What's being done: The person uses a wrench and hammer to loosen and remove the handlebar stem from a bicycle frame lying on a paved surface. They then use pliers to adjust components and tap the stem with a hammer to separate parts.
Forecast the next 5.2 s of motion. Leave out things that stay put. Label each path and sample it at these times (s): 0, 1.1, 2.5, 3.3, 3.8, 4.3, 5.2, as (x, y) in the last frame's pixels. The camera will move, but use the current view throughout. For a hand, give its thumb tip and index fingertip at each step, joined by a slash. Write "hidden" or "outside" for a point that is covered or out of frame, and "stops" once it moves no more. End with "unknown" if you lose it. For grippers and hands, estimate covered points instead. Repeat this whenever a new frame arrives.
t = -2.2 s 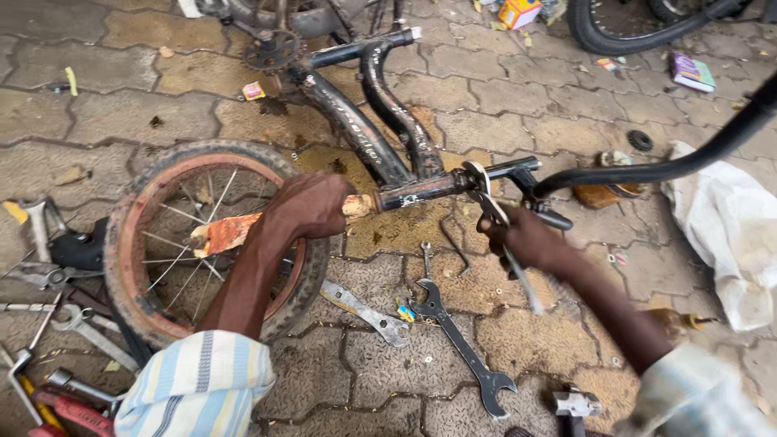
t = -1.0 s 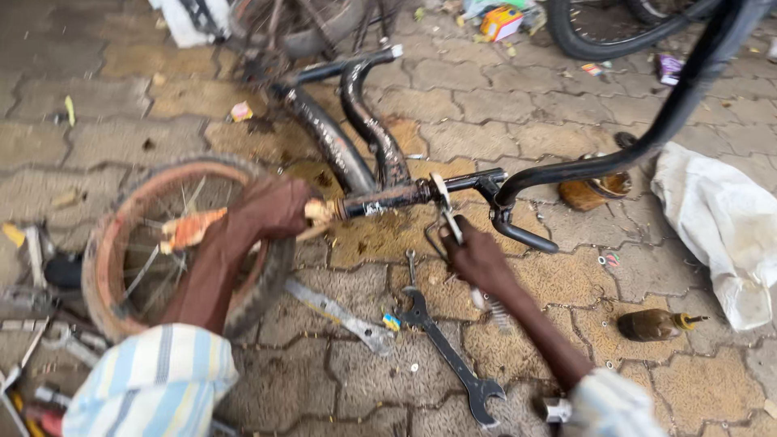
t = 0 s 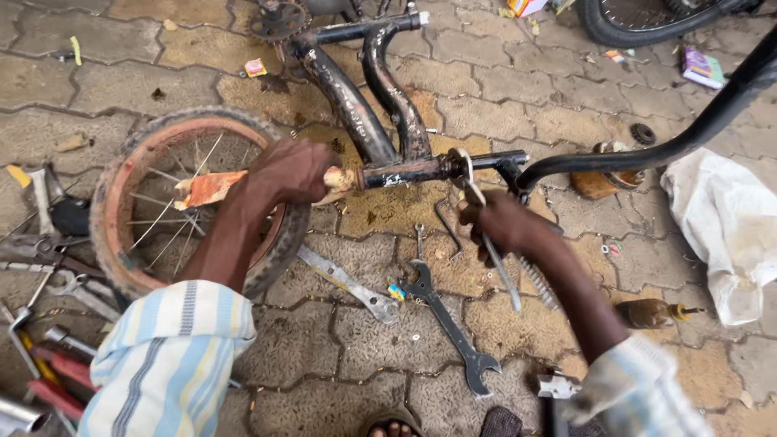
silver slip-joint pliers: (482, 212) (466, 215) (467, 211) (484, 215) (475, 213) (460, 211) (473, 216)
left hand: (307, 180)/(317, 175) (312, 187)/(322, 174) (312, 187)/(322, 181) (309, 191)/(337, 174) (317, 191)/(324, 188) (319, 200)/(316, 189) (312, 195)/(329, 183)
right hand: (464, 207)/(467, 222) (449, 203)/(448, 203) (453, 203)/(454, 207) (466, 206)/(470, 222) (459, 208)/(461, 209) (439, 205)/(448, 205) (461, 209)/(463, 228)

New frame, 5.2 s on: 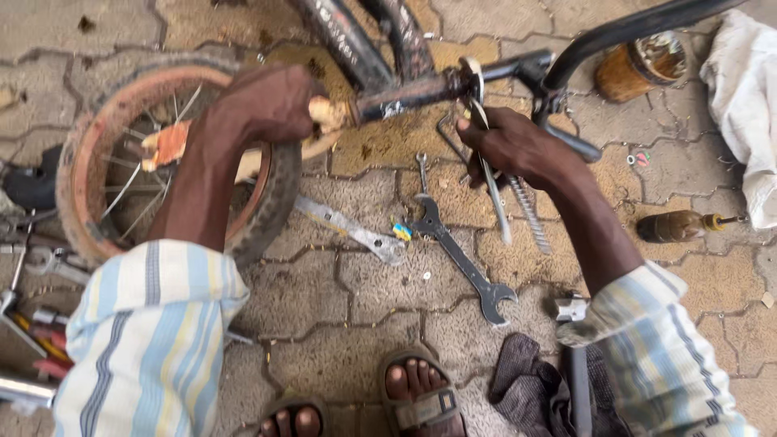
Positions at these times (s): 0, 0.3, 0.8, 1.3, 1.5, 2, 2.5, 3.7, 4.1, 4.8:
silver slip-joint pliers: (483, 134) (471, 184) (437, 253) stops
left hand: (293, 127)/(311, 112) (292, 133)/(318, 106) (294, 125)/(308, 110) (300, 123)/(313, 101) (299, 122)/(312, 102) (298, 126)/(314, 104) (296, 126)/(319, 98) (296, 123)/(309, 107) (293, 124)/(316, 97) (294, 126)/(318, 93)
right hand: (468, 126)/(471, 149) (448, 179)/(452, 184) (476, 84)/(470, 68) (477, 74)/(477, 75) (471, 84)/(482, 89) (477, 79)/(475, 79) (475, 76)/(478, 70) (473, 83)/(475, 73) (479, 80)/(479, 59) (507, 78)/(479, 57)

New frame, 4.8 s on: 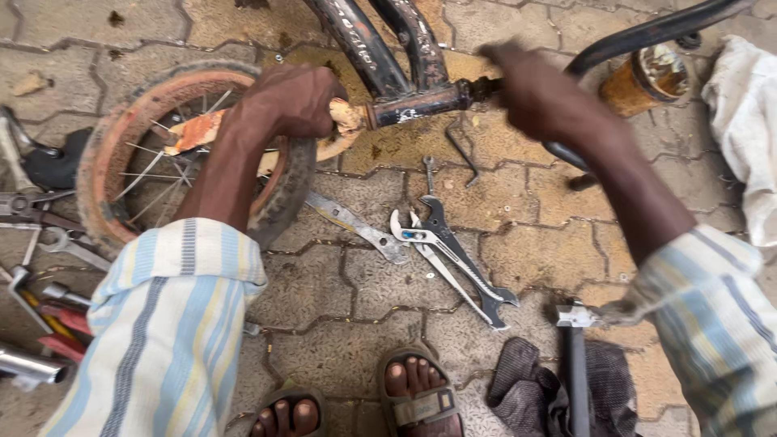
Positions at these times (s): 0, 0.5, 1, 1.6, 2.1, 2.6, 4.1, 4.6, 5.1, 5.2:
hammer with black handle: (575, 364) (575, 364) (575, 364) (575, 364) (575, 364) (575, 364) (575, 364) (575, 364) (577, 343) (576, 340)
dark headset lock nut: (482, 89) (483, 90) (479, 90) (480, 89) (479, 89) (479, 90) (517, 20) stops
left hand: (309, 126)/(333, 96) (310, 121)/(332, 98) (305, 123)/(329, 101) (306, 121)/(332, 96) (309, 124)/(333, 96) (306, 122)/(332, 97) (282, 131)/(284, 97) (289, 142)/(270, 95) unknown
right hand: (515, 88)/(489, 67) (494, 84)/(487, 73) (480, 95)/(488, 84) (483, 85)/(484, 70) (496, 89)/(491, 69) (468, 103)/(474, 95) (516, 278)/(533, 259) (517, 386)/(518, 372) (548, 343)/(601, 337) (544, 339)/(594, 327)

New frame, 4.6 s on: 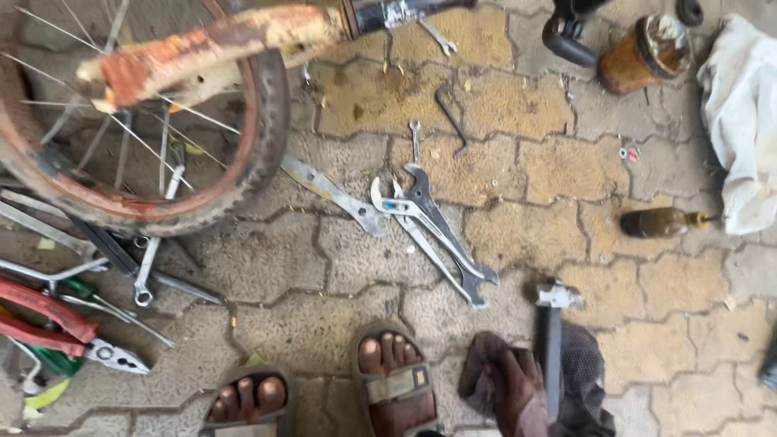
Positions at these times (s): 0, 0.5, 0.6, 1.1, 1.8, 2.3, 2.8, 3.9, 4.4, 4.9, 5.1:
small black bicycle frame with orange fork and wheel: (364, 15) (364, 15) (364, 15) outside (359, 1) (371, 48) (371, 54) (375, 52) (385, 56) (394, 57) (394, 53)
black handlebar with stem: (568, 18) (568, 18) (568, 18) outside (582, 0) (563, 73) (567, 71) (567, 72) (576, 68) (587, 57) (587, 57)
hammer with black handle: (552, 342) (604, 322) (594, 317) (639, 272) (364, 173) (470, 178) (546, 169) (363, 256) (342, 277) (473, 208) (385, 279)
right hand: (489, 362)/(491, 348) (523, 320)/(574, 315) (518, 316)/(568, 305) (526, 287)/(537, 276) (367, 220)/(369, 183) (416, 201)/(435, 168) (456, 197)/(467, 184) (375, 272)/(360, 240) (336, 310)/(325, 275) (405, 243)/(412, 210) (382, 289)/(362, 250)

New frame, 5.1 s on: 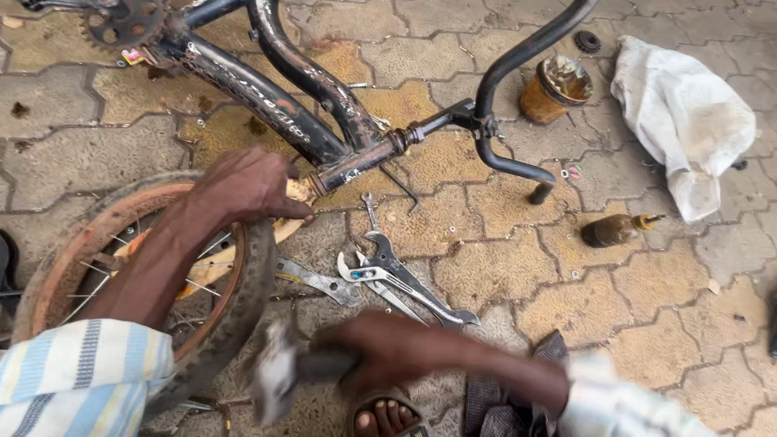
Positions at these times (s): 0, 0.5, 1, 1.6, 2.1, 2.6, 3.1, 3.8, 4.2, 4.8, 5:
small black bicycle frame with orange fork and wheel: (325, 149) (328, 153) (338, 157) (345, 160) (347, 158) (340, 164) (338, 164) (289, 132) (281, 126) (279, 144) (276, 153)
black handlebar with stem: (483, 119) (486, 118) (493, 120) (498, 121) (503, 118) (506, 119) (499, 124) (547, 70) stops
hammer with black handle: (322, 367) (329, 334) (399, 279) (404, 272) (460, 215) (494, 188) (345, 350) (410, 302) (448, 285) stops
dark headset lock nut: (414, 132) (414, 132) (414, 132) (414, 132) (414, 132) (414, 132) (414, 132) (414, 132) (414, 132) (508, 55) (508, 62)
left hand: (307, 222)/(274, 198) (311, 223)/(272, 212) (314, 222)/(289, 210) (320, 222)/(288, 215) (327, 224)/(306, 206) (323, 225)/(293, 213) (317, 231)/(294, 214) (274, 208)/(256, 176) (267, 202)/(242, 176) (259, 213)/(235, 188) (261, 217)/(236, 190)
right hand: (358, 360)/(335, 325) (353, 356)/(341, 325) (384, 299)/(389, 266) (396, 294)/(400, 273) (440, 226)/(444, 210) (444, 227)/(444, 198) (379, 365)/(358, 345) (400, 325)/(400, 300) (445, 252)/(452, 245) (517, 78)/(512, 65) (510, 79)/(511, 70)

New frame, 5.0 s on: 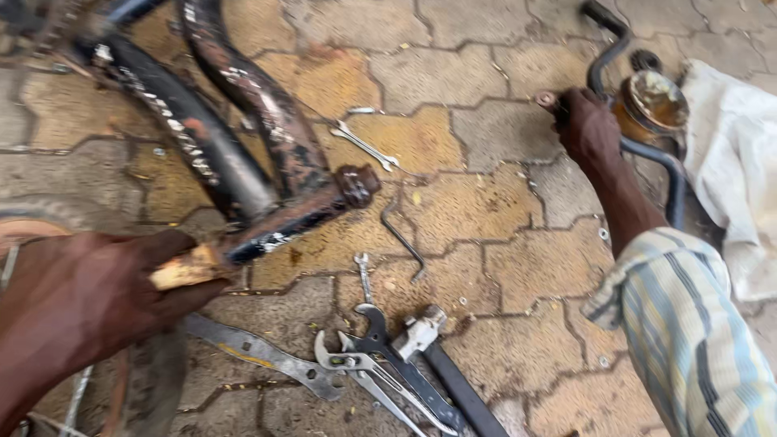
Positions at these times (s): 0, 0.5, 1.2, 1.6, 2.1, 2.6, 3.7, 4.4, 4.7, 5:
small black bicycle frame with orange fork and wheel: (246, 200) (238, 197) (251, 177) (253, 165) (256, 167) (257, 163) (259, 155) (254, 152) stops
silver slip-joint pliers: (374, 379) (374, 379) (374, 379) (374, 379) (374, 379) (374, 379) (374, 379) (374, 379) (374, 379) (363, 365)
dark headset lock nut: (562, 108) (547, 98) (420, 239) stops
thin metal headset washer: (365, 183) (365, 183) (365, 183) (356, 172) (375, 156) (363, 158) (425, 271) stops
left hand: (217, 292)/(192, 246) (210, 294)/(178, 252) (224, 274)/(201, 230) (220, 258)/(193, 234) (224, 264)/(208, 215) (224, 256)/(200, 222) (238, 245)/(206, 195) (234, 240)/(197, 216) (233, 231)/(188, 225) (237, 233)/(192, 223)
right hand: (553, 110)/(556, 97) (523, 102)/(539, 74) (404, 216)/(400, 187) (356, 188)/(338, 145) (382, 167)/(370, 131) (360, 190)/(333, 149) outside/(496, 422) (408, 403)/(424, 364) (388, 384)/(403, 343) (379, 373)/(401, 320)

